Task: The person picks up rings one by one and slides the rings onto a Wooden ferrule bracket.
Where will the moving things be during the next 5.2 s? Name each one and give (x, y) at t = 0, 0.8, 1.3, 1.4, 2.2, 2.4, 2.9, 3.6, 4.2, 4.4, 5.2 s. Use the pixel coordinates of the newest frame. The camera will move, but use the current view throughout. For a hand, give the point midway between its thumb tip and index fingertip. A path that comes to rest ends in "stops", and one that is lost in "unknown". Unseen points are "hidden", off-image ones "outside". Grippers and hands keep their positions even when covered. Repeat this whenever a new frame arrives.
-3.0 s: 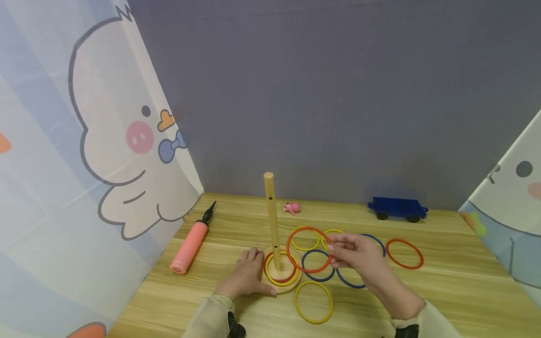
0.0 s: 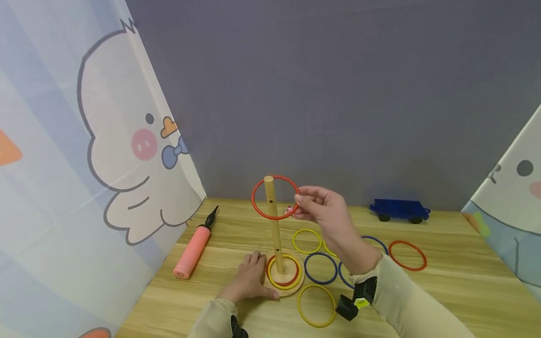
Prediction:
red plastic ring: (276, 197) (280, 224) (282, 239) (282, 242) (283, 266) stops
right hand: (296, 196) (298, 224) (298, 240) (298, 243) (297, 267) (296, 269) (309, 266) (361, 265) (409, 272) (418, 272) (423, 276)

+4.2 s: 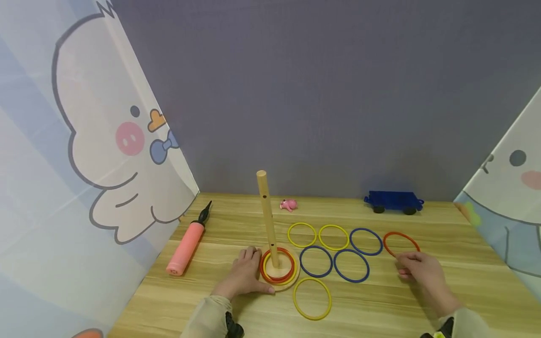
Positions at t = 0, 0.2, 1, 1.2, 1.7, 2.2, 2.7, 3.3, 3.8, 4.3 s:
red plastic ring: (402, 246) (402, 246) (399, 248) (395, 255) (389, 263) (380, 260) (367, 257) (355, 252) (343, 245) (331, 239)
right hand: (403, 264) (413, 263) (417, 267) (417, 271) (412, 273) (403, 268) (389, 259) (374, 253) (363, 242) (351, 233)

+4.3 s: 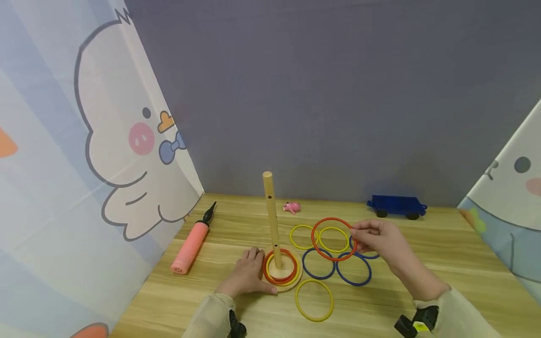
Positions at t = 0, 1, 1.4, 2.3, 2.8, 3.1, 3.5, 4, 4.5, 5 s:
red plastic ring: (334, 239) (315, 220) (310, 208) (290, 188) (282, 186) (280, 186) (278, 198) (281, 215) (282, 229) (283, 241)
right hand: (354, 234) (335, 212) (332, 200) (313, 182) (304, 178) (301, 179) (298, 192) (300, 212) (299, 226) (299, 238)

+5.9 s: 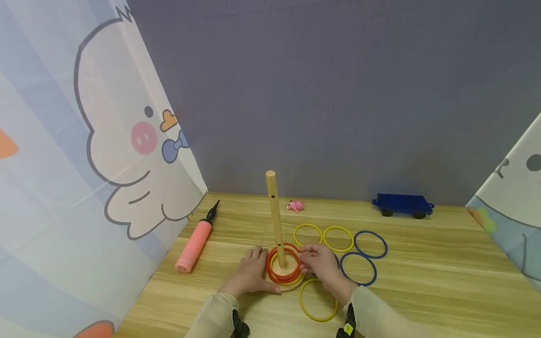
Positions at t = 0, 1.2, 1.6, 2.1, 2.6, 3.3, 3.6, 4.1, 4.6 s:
yellow plastic ring: (319, 300) (319, 300) (319, 300) (318, 300) (321, 302) (317, 294) (316, 288) (321, 266) (321, 252)
right hand: (298, 259) (326, 284) (334, 294) (334, 299) (335, 300) (333, 294) (333, 288) (338, 267) (342, 252)

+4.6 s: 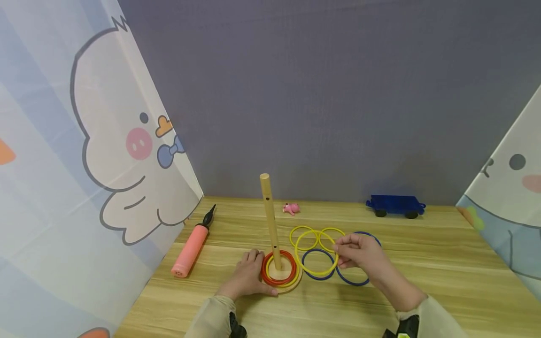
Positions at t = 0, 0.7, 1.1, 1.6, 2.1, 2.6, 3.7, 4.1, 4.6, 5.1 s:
yellow plastic ring: (316, 253) (311, 231) (306, 224) (300, 219) (295, 207) (289, 198) (274, 190) (276, 203) (281, 225) (280, 245)
right hand: (336, 252) (331, 229) (327, 223) (321, 216) (318, 204) (311, 194) (295, 185) (296, 199) (298, 222) (296, 242)

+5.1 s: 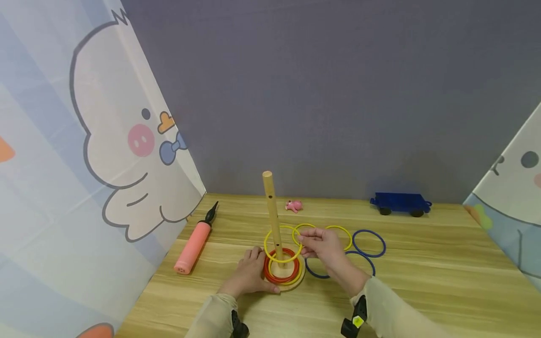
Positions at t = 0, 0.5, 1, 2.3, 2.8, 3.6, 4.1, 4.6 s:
yellow plastic ring: (283, 243) (283, 256) (282, 263) stops
blue plastic ring: (357, 267) (357, 267) (357, 267) (357, 267) (357, 267) (357, 267) (359, 271) (357, 278)
right hand: (299, 241) (299, 253) (295, 261) (333, 260) (356, 263) (379, 275) (379, 280) (378, 282)

